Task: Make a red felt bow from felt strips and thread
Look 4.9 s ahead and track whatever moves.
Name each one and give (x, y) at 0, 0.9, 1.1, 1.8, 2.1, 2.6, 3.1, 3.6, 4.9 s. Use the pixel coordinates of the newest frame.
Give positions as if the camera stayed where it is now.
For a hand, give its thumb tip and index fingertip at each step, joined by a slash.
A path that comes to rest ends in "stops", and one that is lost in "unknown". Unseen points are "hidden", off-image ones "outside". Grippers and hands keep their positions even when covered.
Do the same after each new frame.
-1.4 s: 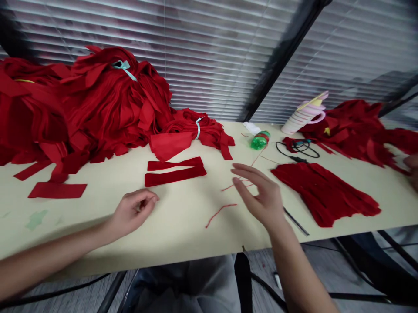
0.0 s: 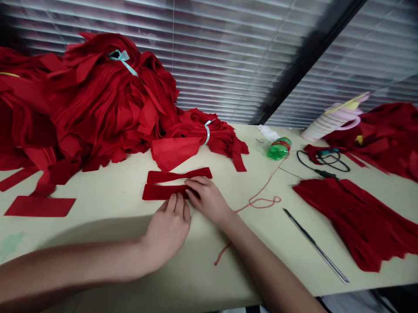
left hand: (179, 215)/(184, 200) (170, 202)/(177, 200) (172, 202)/(180, 199) (171, 195)/(177, 197) (171, 194)/(175, 197) stops
right hand: (189, 190)/(183, 183) (190, 190)/(183, 188) (190, 190)/(183, 186) (189, 197)/(186, 198) (190, 196)/(187, 200) (189, 196)/(186, 199) (193, 197)/(186, 198) (191, 197)/(185, 194) (192, 196)/(187, 192)

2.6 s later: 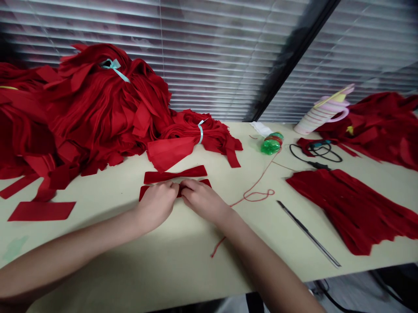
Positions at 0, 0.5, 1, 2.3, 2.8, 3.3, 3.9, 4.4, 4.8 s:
right hand: (185, 194)/(182, 196) (188, 194)/(182, 196) (186, 194)/(181, 192) (188, 193)/(183, 190) (180, 195)/(181, 196) (180, 195)/(179, 194) (187, 194)/(186, 196) (195, 194)/(190, 195) (178, 199)/(175, 181)

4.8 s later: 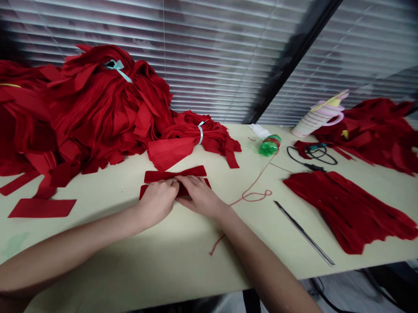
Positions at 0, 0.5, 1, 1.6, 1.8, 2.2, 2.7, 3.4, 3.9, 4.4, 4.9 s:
left hand: (169, 190)/(174, 188) (171, 189)/(173, 190) (170, 189)/(172, 189) (167, 199)/(175, 197) (167, 199)/(174, 195) (165, 196)/(172, 197) (171, 187)/(171, 192) (171, 187)/(173, 192) (173, 187)/(172, 192) (174, 188)/(173, 191) (174, 191)/(174, 191)
right hand: (177, 198)/(175, 180) (179, 196)/(176, 176) (183, 195)/(177, 178) (185, 194)/(177, 176) (185, 195)/(178, 176) (185, 195)/(180, 175) (180, 194)/(178, 195) (180, 193)/(179, 195) (180, 192)/(179, 195) (183, 195)/(179, 197) (189, 190)/(181, 187)

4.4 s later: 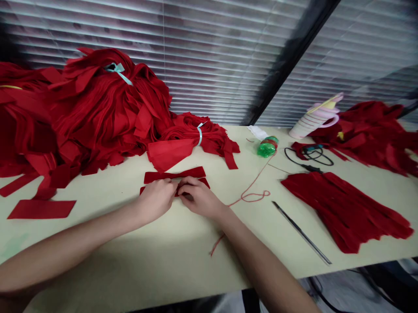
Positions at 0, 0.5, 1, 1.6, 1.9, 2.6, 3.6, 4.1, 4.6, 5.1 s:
left hand: (174, 189)/(173, 191) (174, 192)/(174, 192) (176, 192)/(175, 191) (175, 193)/(175, 195) (180, 194)/(176, 189) (179, 192)/(178, 186) (179, 192)/(177, 188) (178, 193)/(176, 186) (177, 193)/(175, 189) (179, 200)/(178, 190)
right hand: (183, 195)/(179, 197) (189, 190)/(181, 188) (185, 191)/(181, 192) (181, 191)/(178, 193) (181, 191)/(178, 193) (188, 191)/(180, 189) (184, 191)/(177, 190) (187, 188)/(178, 184) (181, 191)/(176, 190) (183, 192)/(178, 192)

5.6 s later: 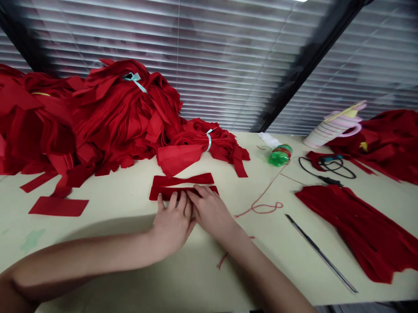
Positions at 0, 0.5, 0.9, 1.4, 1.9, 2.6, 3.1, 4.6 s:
right hand: (194, 203)/(187, 193) (192, 208)/(190, 191) (194, 206)/(190, 189) (193, 206)/(191, 189) (193, 206)/(191, 189) (194, 205)/(195, 185) (194, 205)/(199, 189) (194, 204)/(195, 190)

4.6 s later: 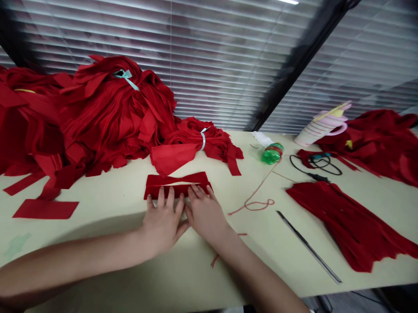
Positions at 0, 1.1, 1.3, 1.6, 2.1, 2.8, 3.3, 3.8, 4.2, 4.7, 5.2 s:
left hand: (186, 220)/(182, 196) (187, 220)/(181, 196) (187, 220)/(182, 195) (187, 221)/(182, 195) (187, 220)/(181, 195) (187, 221)/(181, 195) (187, 220)/(181, 195) (187, 221)/(181, 194) (189, 220)/(180, 195) (185, 205)/(184, 196) (180, 192)/(181, 193)
right hand: (188, 203)/(189, 189) (187, 203)/(188, 188) (188, 203)/(189, 188) (188, 203)/(189, 188) (187, 203)/(189, 187) (187, 203)/(189, 187) (187, 202)/(189, 187) (187, 202)/(189, 188) (184, 191)/(177, 190) stops

